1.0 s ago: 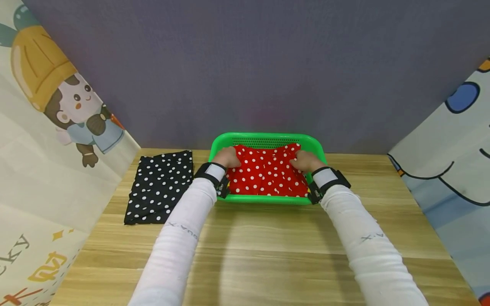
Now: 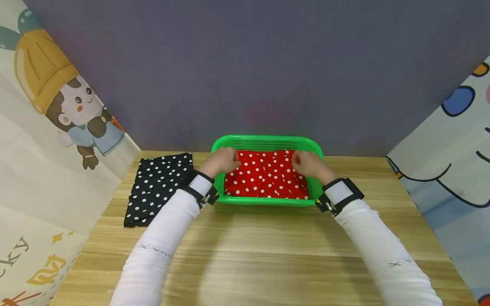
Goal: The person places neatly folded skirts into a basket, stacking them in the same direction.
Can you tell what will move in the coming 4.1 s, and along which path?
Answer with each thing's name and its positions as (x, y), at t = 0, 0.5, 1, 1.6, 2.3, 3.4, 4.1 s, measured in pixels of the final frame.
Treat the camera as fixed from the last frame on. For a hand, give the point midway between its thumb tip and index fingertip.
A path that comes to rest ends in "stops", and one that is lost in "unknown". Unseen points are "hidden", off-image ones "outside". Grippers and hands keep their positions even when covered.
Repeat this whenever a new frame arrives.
black polka-dot skirt: (159, 190) (159, 190) (159, 190) (159, 190) (159, 190) (163, 191) (168, 205)
left hand: (239, 164) (236, 173) (231, 189) (217, 208) (185, 200) (163, 198) (166, 212)
right hand: (298, 164) (299, 175) (303, 191) (304, 218) (296, 229) (287, 236) (282, 237)

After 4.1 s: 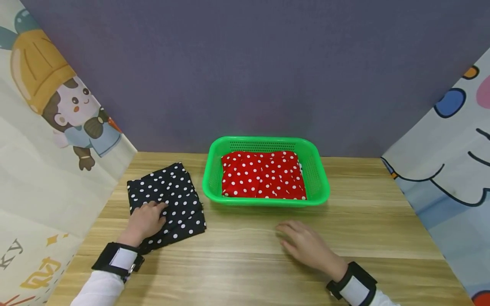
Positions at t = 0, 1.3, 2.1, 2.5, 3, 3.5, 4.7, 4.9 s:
black polka-dot skirt: (166, 206) (192, 237) (210, 244) (220, 246) (232, 248) (246, 249) (263, 250) (263, 250)
left hand: (164, 214) (196, 242) (214, 250) (205, 243) (200, 246) (214, 250) (232, 250) (229, 242)
right hand: (280, 237) (251, 245) (245, 254) (253, 254) (267, 254) (280, 252) (297, 246) (300, 237)

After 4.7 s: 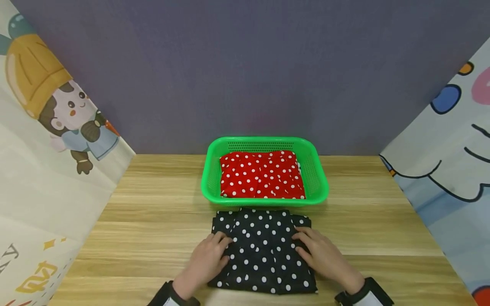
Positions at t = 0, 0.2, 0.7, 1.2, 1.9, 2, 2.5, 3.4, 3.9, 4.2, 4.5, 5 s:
black polka-dot skirt: (262, 250) (262, 250) (263, 250) (262, 249) (262, 250) (263, 251) (264, 250) (266, 240) (267, 223) (265, 215) (265, 208) (266, 197)
left hand: (232, 251) (228, 243) (225, 233) (225, 237) (229, 237) (229, 237) (226, 240) (228, 235) (228, 218) (228, 209) (228, 201) (229, 188)
right hand: (297, 245) (300, 236) (306, 229) (307, 234) (303, 234) (304, 234) (307, 233) (314, 224) (313, 207) (310, 197) (309, 189) (309, 176)

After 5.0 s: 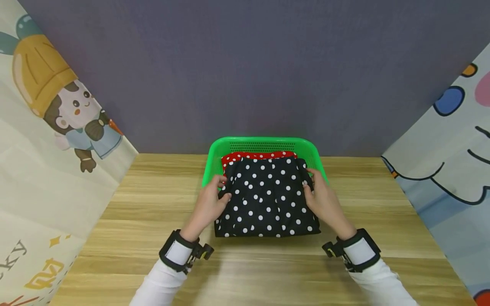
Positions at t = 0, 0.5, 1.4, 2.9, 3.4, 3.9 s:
black polka-dot skirt: (266, 197) (267, 185) (268, 167) (265, 171) stops
left hand: (230, 188) (231, 174) (235, 154) (236, 160) (235, 160) (232, 162)
right hand: (310, 177) (310, 165) (308, 146) (301, 154) (300, 158) (297, 163)

